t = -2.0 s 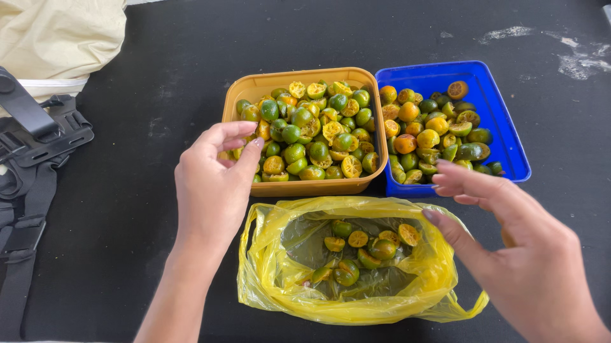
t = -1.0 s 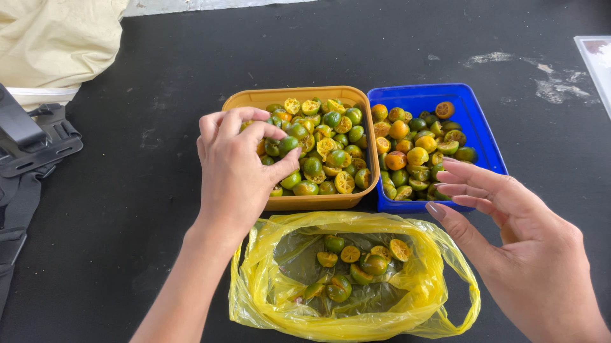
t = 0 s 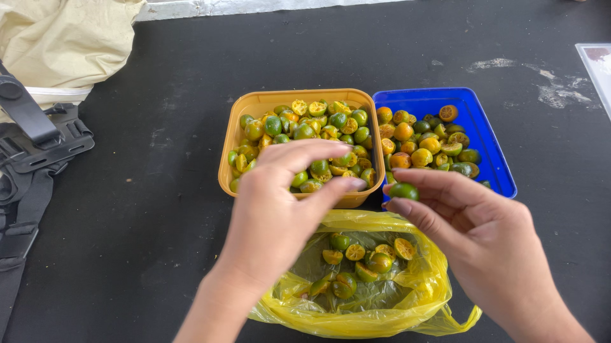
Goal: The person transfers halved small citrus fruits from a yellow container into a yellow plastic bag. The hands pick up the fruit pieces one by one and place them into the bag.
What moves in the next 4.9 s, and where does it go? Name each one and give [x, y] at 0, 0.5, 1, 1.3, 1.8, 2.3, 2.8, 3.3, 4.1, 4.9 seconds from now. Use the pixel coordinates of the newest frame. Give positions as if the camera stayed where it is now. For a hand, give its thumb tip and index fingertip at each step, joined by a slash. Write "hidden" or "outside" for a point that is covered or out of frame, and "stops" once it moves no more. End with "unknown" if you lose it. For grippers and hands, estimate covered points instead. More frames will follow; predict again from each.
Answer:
green citrus half: [403, 192] [362, 277] [363, 283] [379, 289] stops
dark green citrus half: [273, 126] [273, 126] [273, 126] [273, 126] [275, 125] [267, 115] [405, 177] [423, 192] [378, 265] [401, 273]
split yellow-green citrus piece: [254, 130] [254, 130] [254, 130] [254, 130] [254, 130] [254, 130] [254, 130] [254, 130] [259, 123] [247, 82]
left hand: [351, 184]/[342, 152] [258, 153]/[251, 136] [273, 136]/[258, 117] [284, 129]/[267, 119] [282, 135]/[265, 124] [276, 129]/[261, 104] [405, 195]/[395, 149] [404, 211]/[398, 174] [266, 128]/[252, 117] [258, 91]/[241, 76]
right hand: [410, 206]/[403, 179] [359, 297]/[359, 264] [364, 310]/[355, 276] [369, 298]/[362, 263] [393, 259]/[388, 233] [409, 237]/[405, 211] [440, 191]/[426, 160] [428, 207]/[421, 179] [388, 289]/[385, 253] [412, 239]/[410, 204]

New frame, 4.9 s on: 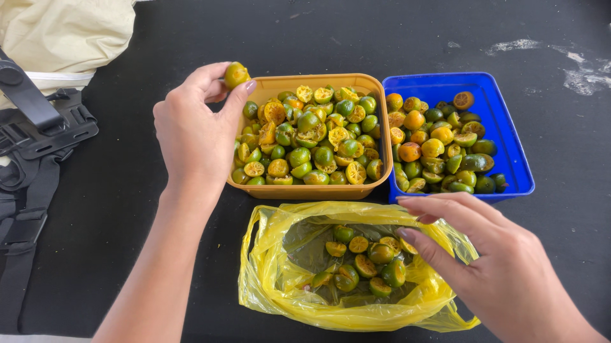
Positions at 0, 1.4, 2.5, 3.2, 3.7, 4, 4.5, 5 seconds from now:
split yellow-green citrus piece: [236, 75] [431, 171] [379, 270] [373, 280] stops
orange citrus half: [273, 111] [273, 111] [273, 111] [270, 114] [257, 90] [300, 115] [414, 180] [427, 197]
left hand: [249, 84]/[231, 68] [410, 196]/[440, 125] [272, 107]/[267, 96] [271, 113]/[266, 104] [257, 90]/[248, 77] [299, 116]/[300, 99] [406, 175]/[402, 163] [336, 139]/[353, 139]
right hand: [413, 238]/[412, 202] [442, 194]/[447, 151] [387, 282]/[382, 246] [469, 198]/[493, 137] [458, 189]/[489, 133] [451, 187]/[480, 127] [416, 210]/[441, 131] [415, 219]/[422, 168]

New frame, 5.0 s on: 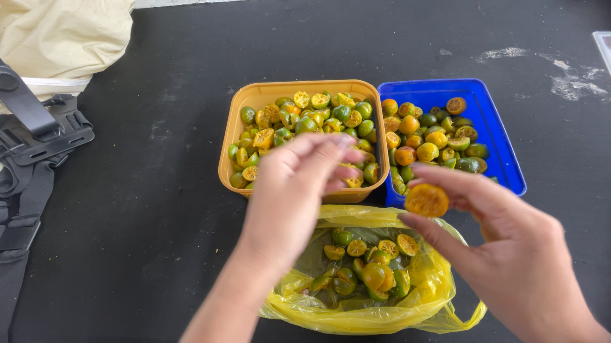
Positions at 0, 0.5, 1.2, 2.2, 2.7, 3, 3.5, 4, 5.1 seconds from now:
orange citrus half: [427, 201] [386, 273] [395, 268] stops
olive-green citrus half: [271, 113] [271, 113] [274, 118] [416, 188] [420, 203] [404, 243] [308, 268] hidden [309, 273]
squeezed yellow citrus half: [302, 99] [302, 99] [302, 99] [302, 99] [302, 99] [302, 99] [302, 99] [302, 99] [297, 81]
left hand: [338, 143]/[355, 144] [255, 107]/[255, 93] [273, 123]/[272, 115] [413, 200]/[404, 171] [367, 188]/[353, 162] [262, 156]/[255, 140] [254, 165]/[247, 149] [230, 146]/[224, 133] [301, 83]/[293, 76]
right hand: [415, 223]/[422, 173] [385, 299]/[367, 262] [410, 247]/[402, 211] [445, 194]/[418, 174] [432, 214]/[426, 194] [412, 255]/[413, 229] [320, 282]/[312, 262] [312, 309]/[300, 293] [449, 192]/[442, 170]

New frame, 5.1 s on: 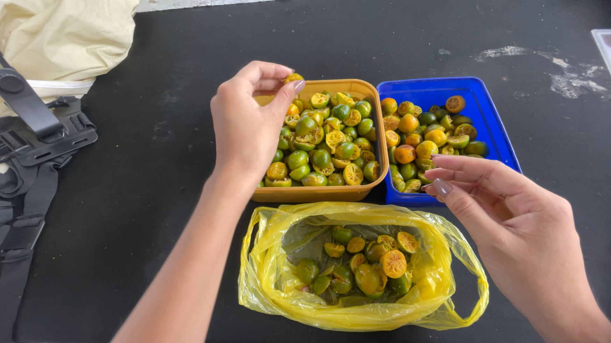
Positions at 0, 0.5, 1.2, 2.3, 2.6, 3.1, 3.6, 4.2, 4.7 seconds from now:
squeezed yellow citrus half: [293, 80] [385, 171] [316, 255] [298, 284] stops
yellow-green citrus half: [320, 99] [320, 99] [320, 99] [319, 99] [325, 92] [413, 165] [400, 201] [357, 233] [321, 261]
left hand: [297, 82]/[290, 76] [388, 171]/[374, 162] [237, 109]/[236, 103] [325, 105]/[309, 101] [334, 100]/[318, 87] [416, 188]/[397, 147] [336, 168]/[317, 131] [248, 126]/[249, 108] [268, 151]/[252, 126]
right hand: [446, 188]/[439, 167] [428, 185]/[416, 156] [323, 260]/[321, 242] [458, 188]/[449, 167] [481, 168]/[459, 151] [463, 160]/[427, 145] [417, 203]/[401, 185] [325, 293]/[310, 269] [405, 224]/[396, 188]

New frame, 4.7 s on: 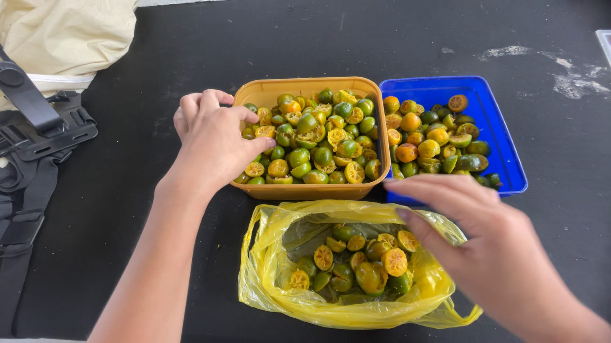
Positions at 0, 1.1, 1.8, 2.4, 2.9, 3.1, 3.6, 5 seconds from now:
squeezed orange citrus half: [264, 132] [431, 173] [331, 250] [324, 267] stops
orange-green citrus half: [278, 168] [278, 168] [278, 168] [278, 168] [278, 168] [280, 167] [258, 145] [326, 256]
left hand: [271, 147]/[255, 122] [432, 207]/[420, 152] [230, 156]/[227, 141] [278, 182]/[270, 158] [289, 178]/[271, 161] [285, 181]/[270, 162] [274, 152]/[257, 136] [272, 132]/[266, 113]
right hand: [408, 222]/[399, 185] [464, 165]/[428, 140] [330, 263]/[331, 231] [323, 292]/[317, 259] [366, 237]/[363, 212] [409, 203]/[406, 183] [450, 184]/[439, 168] [334, 275]/[327, 239]

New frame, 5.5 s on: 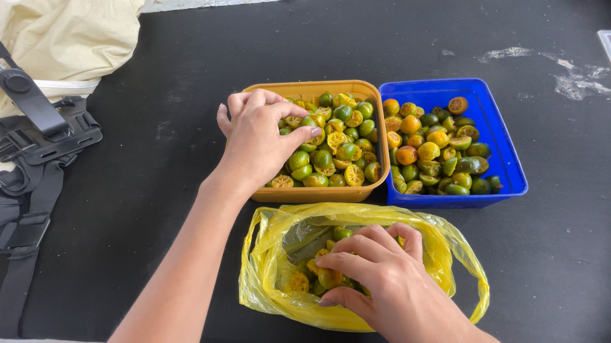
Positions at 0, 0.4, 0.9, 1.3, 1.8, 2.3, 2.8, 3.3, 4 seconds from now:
orange-green citrus half: [329, 276] [330, 293] [324, 299] stops
large green citrus half: [307, 124] [304, 123] [319, 139] [395, 207] [379, 224] [369, 238] [360, 251] [360, 251] hidden
small orange-green citrus half: [290, 111] [290, 111] [290, 111] [290, 111] [290, 111] [290, 111] [289, 109] [321, 107] [408, 197]
left hand: [316, 136]/[303, 121] [310, 132]/[296, 119] [331, 153]/[319, 124] [403, 228]/[399, 170] [320, 189]/[314, 162] [284, 115]/[275, 105] [297, 112]/[286, 105] [328, 118]/[314, 95] [401, 222]/[390, 172]
right hand: [328, 300]/[325, 264] [328, 310]/[324, 284] [392, 201]/[374, 177] [437, 189]/[405, 173] [379, 238]/[376, 213] [358, 276]/[344, 254] [423, 215]/[410, 192] [468, 181]/[444, 168] [434, 206]/[413, 184]

